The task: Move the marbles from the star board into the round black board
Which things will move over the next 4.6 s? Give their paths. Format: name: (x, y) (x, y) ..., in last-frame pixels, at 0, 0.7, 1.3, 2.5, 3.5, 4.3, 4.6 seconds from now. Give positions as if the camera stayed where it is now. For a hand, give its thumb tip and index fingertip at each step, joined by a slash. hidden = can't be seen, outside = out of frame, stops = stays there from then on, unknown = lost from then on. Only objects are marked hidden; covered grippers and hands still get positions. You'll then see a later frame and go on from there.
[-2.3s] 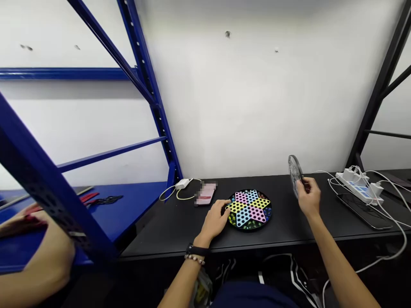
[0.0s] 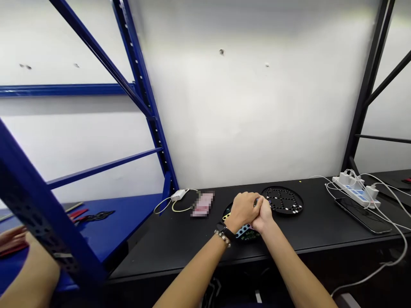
handful of blue marbles: hidden (271, 210) (275, 210) (272, 196) stops
left hand: (261, 198)/(259, 202) (227, 211)/(230, 211) (253, 199)/(255, 196) (243, 200)/(245, 200) (236, 204)/(233, 211) (252, 182)/(250, 194) (268, 194)/(264, 200)
right hand: (256, 191)/(249, 200) (270, 199)/(269, 203) (272, 198)/(270, 201) (250, 225)/(250, 210) (257, 225)/(257, 209) (258, 187)/(252, 200) (260, 189)/(258, 200)

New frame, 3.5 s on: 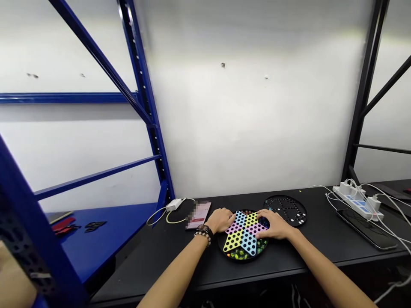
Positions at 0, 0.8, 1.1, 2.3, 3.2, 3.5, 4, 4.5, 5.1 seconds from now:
colorful star checkers board: (244, 234) (244, 237) (244, 237) (242, 234) (231, 230) stops
left hand: (235, 215)/(231, 223) (252, 192)/(249, 204) (268, 205)/(265, 211) (246, 214)/(239, 210) (257, 215)/(249, 211) (256, 215)/(251, 213) (257, 216)/(253, 218) (261, 215)/(256, 220) (263, 216)/(258, 223)
right hand: (256, 238)/(256, 221) (258, 198)/(251, 211) (260, 200)/(258, 211) (257, 222)/(260, 223) (235, 258)/(239, 239) (247, 239)/(246, 240) (260, 217)/(263, 226) (264, 201)/(264, 207) (266, 202)/(265, 209)

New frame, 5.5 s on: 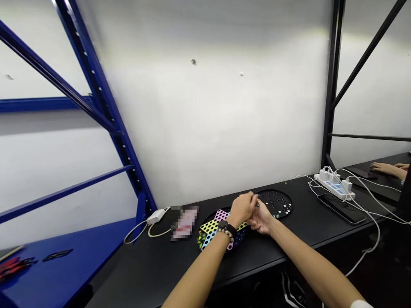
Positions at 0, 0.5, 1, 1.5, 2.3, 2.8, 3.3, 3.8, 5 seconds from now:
colorful star checkers board: (222, 230) (223, 230) (223, 231) (225, 229) (232, 231) stops
left hand: (256, 195)/(253, 201) (243, 214)/(243, 214) (252, 202)/(249, 205) (250, 234)/(244, 218) (218, 221)/(218, 217) stops
right hand: (253, 198)/(249, 210) (258, 201)/(259, 206) (254, 201)/(251, 211) (262, 199)/(264, 205) (239, 228)/(240, 223) (241, 226)/(241, 222) stops

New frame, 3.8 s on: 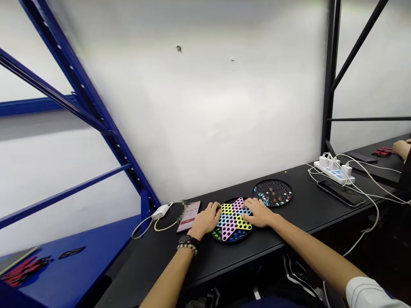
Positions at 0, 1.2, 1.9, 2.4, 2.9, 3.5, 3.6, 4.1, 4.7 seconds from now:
right hand: (243, 216)/(242, 211) (243, 216)/(243, 211) (243, 216)/(243, 211) (244, 191)/(241, 201) (244, 199)/(244, 204) (243, 198)/(243, 204) (243, 198)/(243, 204) (242, 198)/(241, 205) (244, 194)/(239, 203)

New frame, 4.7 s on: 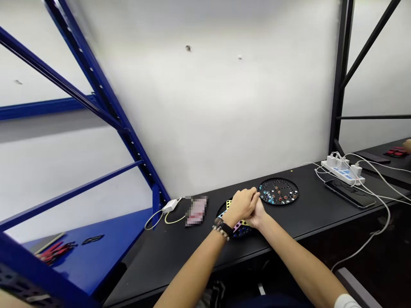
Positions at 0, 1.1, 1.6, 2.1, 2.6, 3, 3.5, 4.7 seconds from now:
colorful star checkers board: (237, 218) (242, 211) (239, 210) (240, 209) (240, 210) (240, 210) (240, 210) (243, 207)
left hand: (258, 194)/(255, 200) (228, 211)/(224, 209) (226, 207)/(223, 208) (225, 212)/(226, 214) (224, 207)/(223, 215) (220, 194)/(223, 207) (255, 201)/(253, 200) (223, 214)/(225, 208)
right hand: (249, 191)/(245, 199) (258, 195)/(261, 193) (247, 221)/(248, 212) (248, 221)/(249, 211) (248, 221)/(249, 212) (248, 201)/(249, 202) (249, 195)/(250, 199) (247, 230)/(245, 216)

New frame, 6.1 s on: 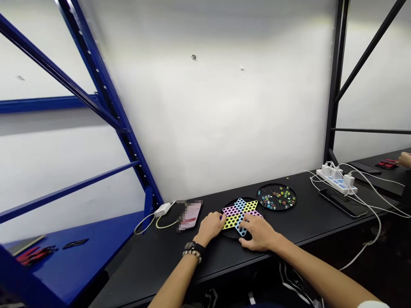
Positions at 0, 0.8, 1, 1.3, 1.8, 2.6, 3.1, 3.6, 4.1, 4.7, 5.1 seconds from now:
left hand: (224, 215)/(222, 222) (253, 199)/(253, 203) (262, 205)/(264, 198) (244, 207)/(242, 195) (230, 214)/(231, 207) (233, 216)/(233, 212) stops
right hand: (241, 241)/(240, 231) (249, 195)/(246, 205) (258, 187)/(259, 199) (269, 190)/(275, 198) (250, 221)/(249, 212) (254, 215)/(253, 209) (281, 203)/(278, 205) (276, 202)/(278, 205) (272, 202)/(278, 209) (274, 201)/(278, 207) (271, 217)/(279, 225)

